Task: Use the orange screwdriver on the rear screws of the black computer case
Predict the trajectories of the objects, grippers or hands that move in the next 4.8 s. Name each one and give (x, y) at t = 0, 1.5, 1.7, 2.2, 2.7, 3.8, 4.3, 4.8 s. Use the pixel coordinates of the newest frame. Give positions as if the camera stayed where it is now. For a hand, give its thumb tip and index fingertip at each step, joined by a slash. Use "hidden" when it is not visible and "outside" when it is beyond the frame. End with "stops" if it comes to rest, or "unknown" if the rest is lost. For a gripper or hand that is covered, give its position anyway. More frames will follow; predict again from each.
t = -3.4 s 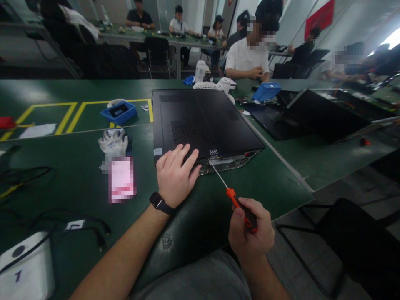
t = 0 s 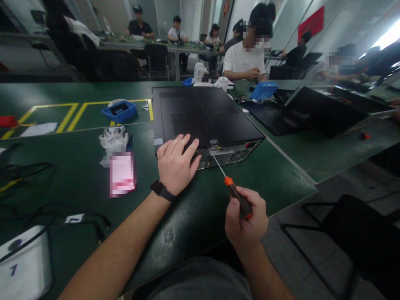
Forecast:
right hand: (233, 199)/(237, 188) (238, 199)/(244, 185) (238, 200)/(242, 186) (237, 198)/(246, 186) (240, 199)/(244, 187) stops

